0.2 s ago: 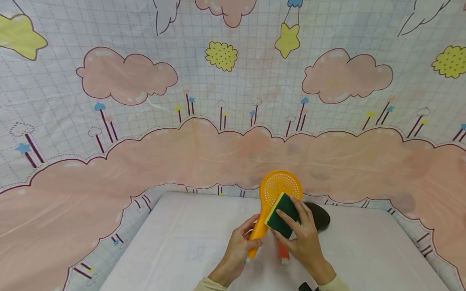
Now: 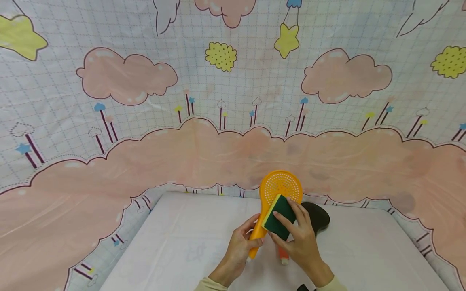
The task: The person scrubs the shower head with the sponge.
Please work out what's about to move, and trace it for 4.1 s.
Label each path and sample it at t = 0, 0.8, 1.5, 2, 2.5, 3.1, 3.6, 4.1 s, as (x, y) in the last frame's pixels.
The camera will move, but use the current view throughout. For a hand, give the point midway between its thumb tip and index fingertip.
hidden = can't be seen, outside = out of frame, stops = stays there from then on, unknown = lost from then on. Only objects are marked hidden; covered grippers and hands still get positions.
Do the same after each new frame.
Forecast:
yellow-orange shower head: (267, 210) (269, 213) (266, 212) (262, 209) stops
green and yellow sponge: (279, 217) (293, 208) (287, 215) (275, 225) (269, 234) (265, 238) (270, 229) (269, 232)
left hand: (258, 226) (258, 228) (257, 226) (252, 219) (249, 215) (249, 216) (251, 220) (253, 222)
right hand: (267, 224) (280, 213) (274, 221) (263, 233) (256, 242) (254, 246) (260, 238) (259, 240)

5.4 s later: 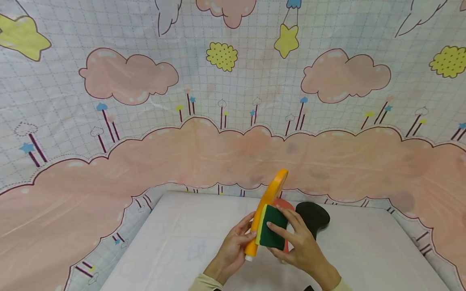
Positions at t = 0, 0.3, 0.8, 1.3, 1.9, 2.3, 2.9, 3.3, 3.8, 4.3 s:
yellow-orange shower head: (262, 206) (261, 207) (262, 210) (263, 214) (264, 217) (262, 222) (263, 225) (260, 221) stops
green and yellow sponge: (272, 227) (272, 226) (275, 224) (284, 216) (298, 209) (307, 207) (308, 209) (303, 210) (299, 211) (291, 211)
left hand: (252, 221) (251, 220) (252, 222) (253, 224) (251, 229) (249, 233) (247, 238) (247, 234) stops
right hand: (262, 237) (261, 236) (265, 233) (274, 224) (286, 216) (299, 212) (304, 210) (293, 215) (289, 217) (280, 217)

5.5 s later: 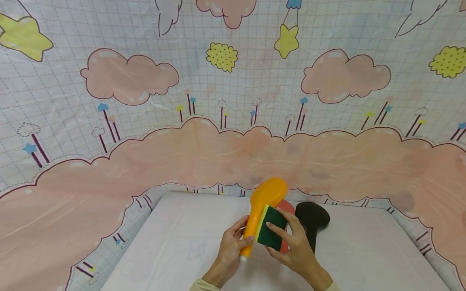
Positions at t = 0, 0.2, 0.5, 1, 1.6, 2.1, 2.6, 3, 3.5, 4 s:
yellow-orange shower head: (257, 212) (254, 209) (247, 207) (241, 210) (241, 216) (242, 220) (243, 221) stops
green and yellow sponge: (272, 227) (271, 231) (279, 232) (297, 232) (312, 233) (316, 233) (320, 233) (324, 234) (332, 240) (336, 244)
left hand: (248, 225) (245, 222) (238, 221) (234, 223) (234, 226) (235, 229) (237, 229) (239, 229) (241, 230) (232, 227)
right hand: (260, 236) (261, 239) (268, 240) (286, 238) (303, 239) (306, 240) (310, 240) (314, 240) (321, 244) (325, 246)

